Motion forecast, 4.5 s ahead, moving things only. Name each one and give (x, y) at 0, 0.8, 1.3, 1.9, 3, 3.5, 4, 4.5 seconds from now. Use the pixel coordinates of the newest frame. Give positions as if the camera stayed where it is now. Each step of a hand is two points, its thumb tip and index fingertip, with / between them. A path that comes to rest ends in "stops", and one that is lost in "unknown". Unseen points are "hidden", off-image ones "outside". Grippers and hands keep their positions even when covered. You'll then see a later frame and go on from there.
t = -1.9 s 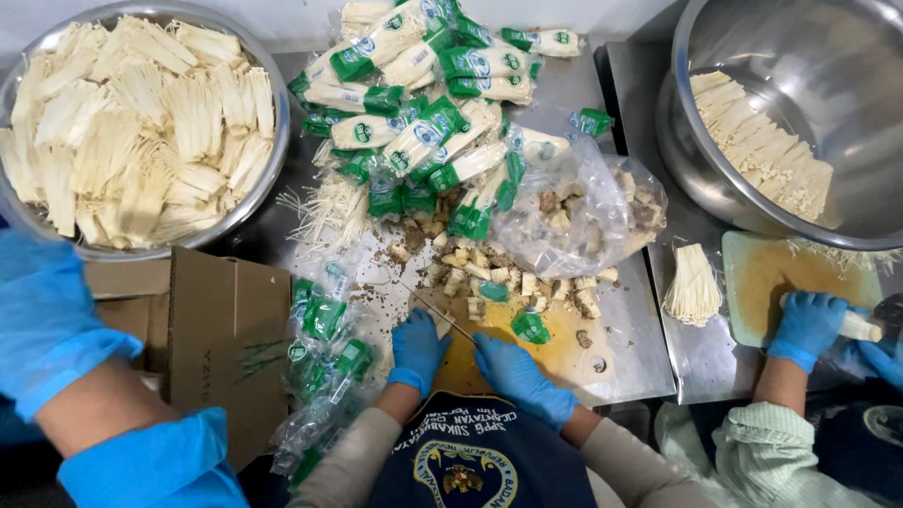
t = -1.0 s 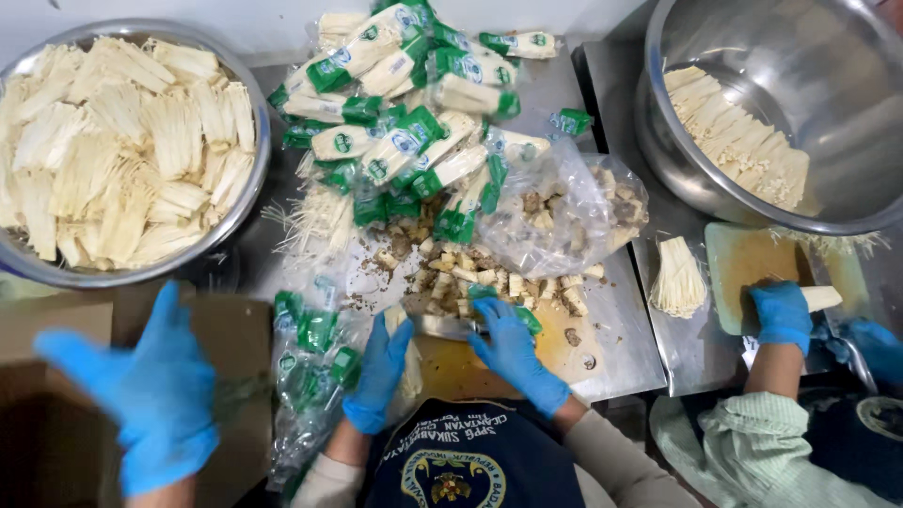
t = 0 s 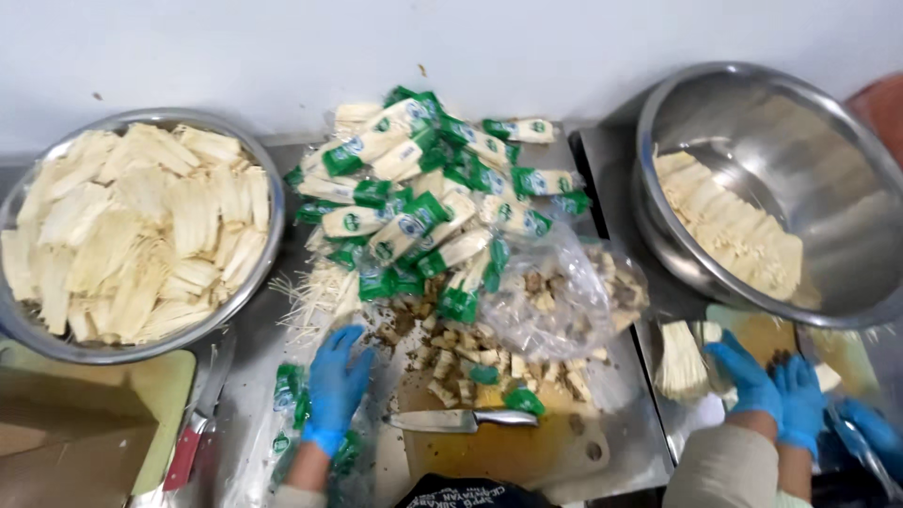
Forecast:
enoki mushroom bunch: hidden (417, 371) (417, 457) (429, 456) (411, 449) (411, 407) (398, 406) (349, 403)
green and clear plastic wrapper: hidden (420, 357) (418, 448) (429, 448) (412, 443) (410, 400) (399, 402) (362, 389)
left hand: (369, 352)/(359, 330) (392, 410)/(396, 402) (404, 436)/(408, 414) (412, 458)/(413, 443) (396, 440)/(400, 426) (410, 423)/(414, 413) (391, 399)/(394, 393) (340, 407)/(341, 403)
right hand: (778, 354)/(773, 322) (431, 319)/(422, 308) (426, 436)/(418, 417) (433, 419)/(434, 418) (411, 411)/(409, 418) (412, 379)/(417, 387) (400, 396)/(407, 388) (456, 294)/(460, 274)

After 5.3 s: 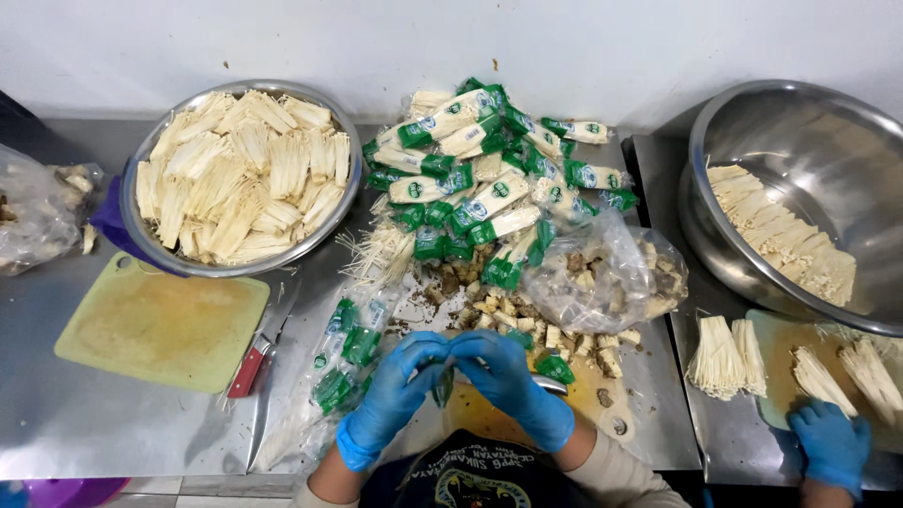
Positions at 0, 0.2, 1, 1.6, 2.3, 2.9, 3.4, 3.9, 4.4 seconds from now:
steel kitchen knife: (545, 384) (545, 384) (545, 384) (545, 384) (522, 329) (512, 385) (493, 376) (528, 360) (528, 360)
enoki mushroom bunch: (442, 378) (459, 390) (458, 347) (481, 344) (422, 369) (456, 380) (446, 385) (216, 324) (224, 348)
green and clear plastic wrapper: (442, 378) (460, 392) (470, 342) (399, 371) (301, 411) stops
left hand: (440, 370)/(447, 357) (444, 374)/(450, 368) (366, 327)/(370, 321) (488, 373)/(466, 315) (434, 393)/(417, 356) (466, 399)/(442, 359) (464, 394)/(439, 365) (249, 314)/(204, 310) (388, 292)/(372, 256)
right hand: (452, 358)/(455, 351) (456, 369)/(455, 357) (500, 334)/(499, 318) (458, 441)/(441, 426) (507, 361)/(517, 352) (494, 411)/(497, 402) (486, 400)/(486, 396) (506, 319)/(510, 307) (472, 275)/(482, 245)

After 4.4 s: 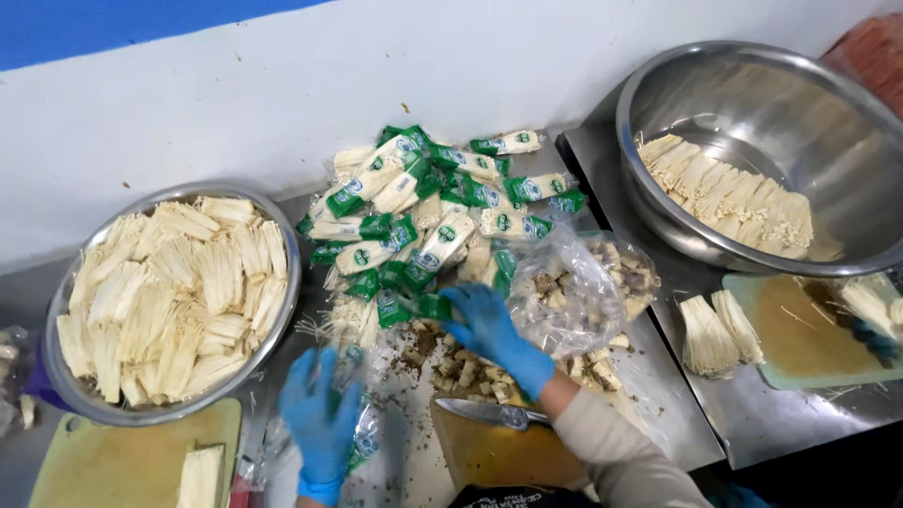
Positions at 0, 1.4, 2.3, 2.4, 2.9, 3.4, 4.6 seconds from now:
steel kitchen knife: (499, 415) (499, 415) (499, 415) (499, 415) (499, 415) (499, 415) (454, 421)
enoki mushroom bunch: hidden (481, 460) (460, 464) (462, 464) (467, 462) (488, 428) (456, 421)
green and clear plastic wrapper: hidden (464, 454) (455, 449) (458, 448) (463, 446) (363, 452) outside
left hand: (356, 381)/(328, 350) (438, 443)/(440, 440) (438, 422)/(434, 416) (443, 426)/(444, 424) (448, 416)/(449, 412) (343, 436)/(352, 442) (471, 428)/(435, 406)
right hand: (441, 327)/(443, 293) (518, 363)/(516, 371) (460, 440)/(444, 415) (467, 433)/(448, 412) (465, 437)/(453, 416) (511, 416)/(497, 396) (497, 439)/(494, 431)

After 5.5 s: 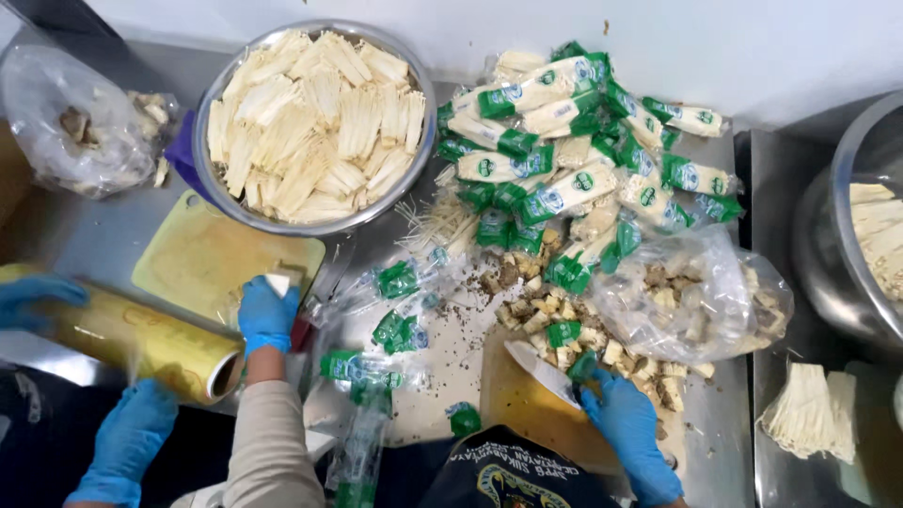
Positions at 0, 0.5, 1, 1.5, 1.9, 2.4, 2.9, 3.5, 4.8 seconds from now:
steel kitchen knife: (553, 378) (596, 420) stops
enoki mushroom bunch: (593, 233) (586, 189) (533, 317) (522, 383) (519, 393) hidden hidden (492, 381) (551, 344)
green and clear plastic wrapper: (586, 247) (580, 199) (531, 309) (522, 382) (519, 392) hidden hidden (491, 375) (564, 335)
left hand: (302, 279)/(263, 273) (346, 295)/(307, 265) (524, 323)/(516, 272) (516, 381)/(523, 375) (526, 375)/(538, 358) (542, 388)/(526, 384) (496, 361)/(494, 354) (484, 344)/(481, 333) (516, 363)/(518, 341)
right hand: (582, 390)/(593, 373) (561, 218)/(548, 185) (552, 333)/(550, 295) (548, 380)/(542, 381) (538, 391)/(526, 377) (553, 369)/(552, 361) (607, 317)/(608, 318) (502, 373)/(493, 354) (604, 318)/(605, 303)

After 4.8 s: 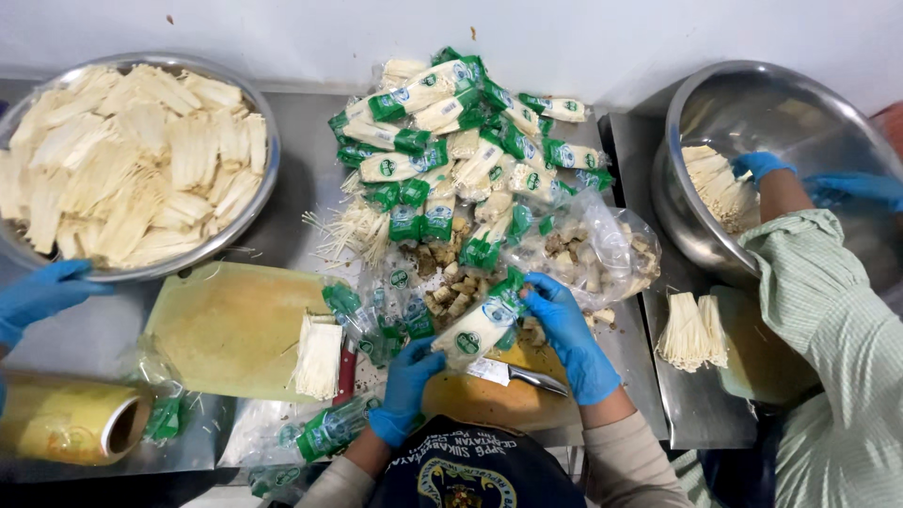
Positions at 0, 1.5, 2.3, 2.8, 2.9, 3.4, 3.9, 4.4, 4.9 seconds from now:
enoki mushroom bunch: (477, 327) (464, 281) (440, 339) (427, 374) (441, 364) (465, 321) (468, 307) (464, 307) (437, 319)
green and clear plastic wrapper: (487, 316) (486, 275) (463, 327) (449, 357) (464, 349) (467, 316) (467, 298) (465, 298) (441, 317)
left hand: (446, 349)/(445, 329) (392, 273)/(398, 273) (464, 322)/(479, 304) (468, 321)/(486, 301) (471, 314)/(486, 306) (456, 323)/(449, 307) (462, 312)/(461, 308) (436, 299)/(437, 296) (407, 305)/(398, 288)
right hand: (516, 290)/(515, 276) (505, 276)/(516, 257) (482, 285)/(489, 262) (474, 317)/(471, 292) (491, 334)/(486, 309) (475, 326)/(475, 307) (466, 322)/(472, 308) (497, 274)/(501, 274) (468, 309)/(466, 289)

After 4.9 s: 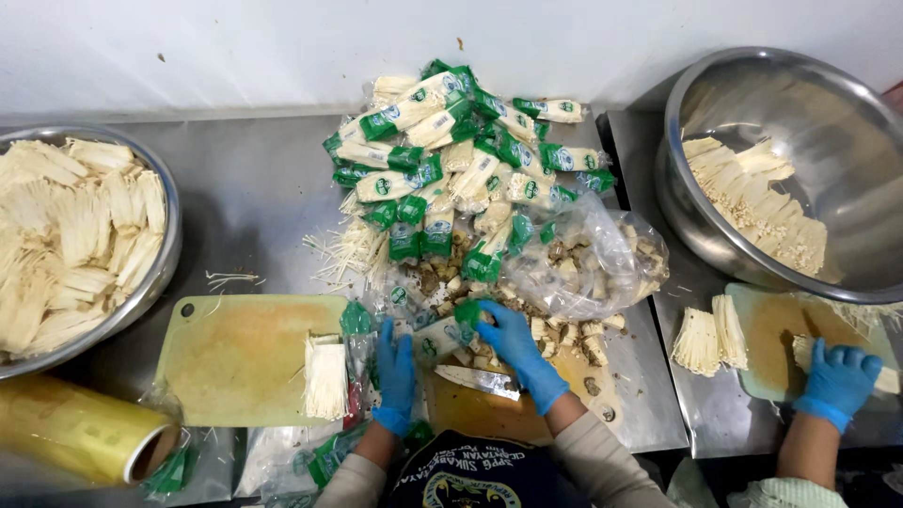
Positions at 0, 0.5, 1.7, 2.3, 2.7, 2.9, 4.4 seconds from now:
steel kitchen knife: (488, 382) (488, 382) (492, 327) (457, 371) (445, 366) (454, 368) (469, 361)
enoki mushroom bunch: (443, 336) (508, 285) (447, 375) (447, 376) (443, 380) (434, 380) (323, 394)
green and clear plastic wrapper: (449, 332) (404, 260) (431, 281) stops
left hand: (412, 324)/(402, 308) (340, 270)/(354, 283) (466, 402)/(425, 349) (456, 396)/(426, 355) (455, 395)/(429, 360) (450, 392)/(426, 362) (421, 283)/(414, 253)
right hand: (475, 323)/(472, 303) (545, 278)/(552, 266) (508, 346)/(509, 329) (487, 402)/(483, 385) (465, 387)/(463, 382) (481, 388)/(483, 375) (440, 237)/(440, 225)

